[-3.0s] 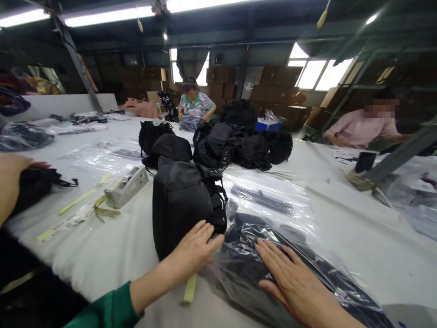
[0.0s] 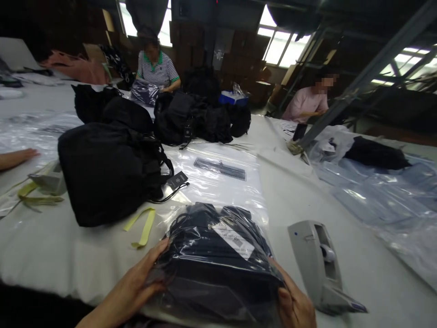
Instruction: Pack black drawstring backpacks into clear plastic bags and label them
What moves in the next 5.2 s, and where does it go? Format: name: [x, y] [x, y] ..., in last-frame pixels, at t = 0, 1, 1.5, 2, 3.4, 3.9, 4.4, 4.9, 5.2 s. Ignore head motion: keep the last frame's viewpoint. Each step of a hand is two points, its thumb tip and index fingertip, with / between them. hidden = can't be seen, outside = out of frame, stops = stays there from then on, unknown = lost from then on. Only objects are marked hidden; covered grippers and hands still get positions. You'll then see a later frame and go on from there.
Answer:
black backpack in clear plastic bag: [215, 264] [218, 251] [217, 253] stops
yellow label backing strip: [146, 224] [146, 224] [146, 224] [180, 218] [200, 238] [196, 230] [187, 226] [189, 254] [176, 254]
white barcode label: hidden hidden hidden [175, 207] [213, 238] [207, 250] [208, 245] [209, 251] [203, 246]
left hand: [160, 278]/[167, 240] [136, 218]/[141, 224] [143, 207]/[141, 199] [163, 197]/[164, 198] [213, 252]/[220, 246] [204, 248]/[197, 263] [208, 253]/[206, 255] [200, 248]/[182, 262] [191, 242]/[181, 258]
right hand: [283, 287]/[271, 262] [237, 266]/[231, 232] unknown

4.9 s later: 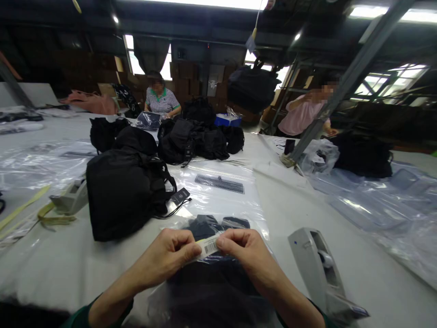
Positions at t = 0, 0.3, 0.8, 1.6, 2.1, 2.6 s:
black backpack in clear plastic bag: [212, 269] [212, 269] [212, 269] [224, 257] [220, 265] [223, 248]
yellow label backing strip: [193, 251] [183, 253] [158, 234] [161, 222] stops
white barcode label: [209, 246] [205, 243] [253, 209] [250, 218] [217, 216] [217, 219]
left hand: [202, 244]/[187, 260] [195, 240]/[187, 257] [163, 216]/[156, 230] [222, 259]/[231, 238] [218, 284]/[233, 259] [219, 245]/[227, 225]
right hand: [215, 239]/[218, 251] [212, 235]/[216, 251] [258, 206]/[256, 211] [252, 217]/[253, 226] [220, 216]/[226, 220] [220, 220]/[224, 225]

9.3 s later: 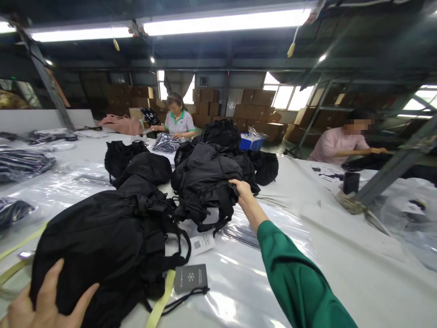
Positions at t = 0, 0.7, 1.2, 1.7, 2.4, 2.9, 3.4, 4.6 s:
black drawstring backpack: [213, 182] hidden hidden hidden hidden hidden hidden outside

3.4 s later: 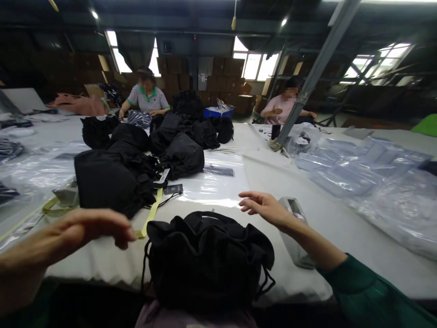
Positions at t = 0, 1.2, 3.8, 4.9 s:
black drawstring backpack: [208, 262] [211, 237] [213, 237] [207, 216]
right hand: [242, 201]/[238, 198] [217, 194]/[214, 198] [244, 195]/[240, 195] unknown

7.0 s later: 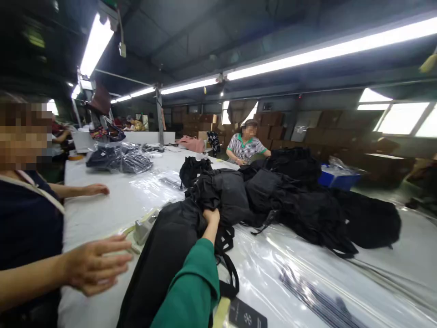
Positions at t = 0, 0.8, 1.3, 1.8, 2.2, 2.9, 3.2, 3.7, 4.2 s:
clear plastic bag: [311, 296] [311, 296] outside outside outside outside outside outside outside

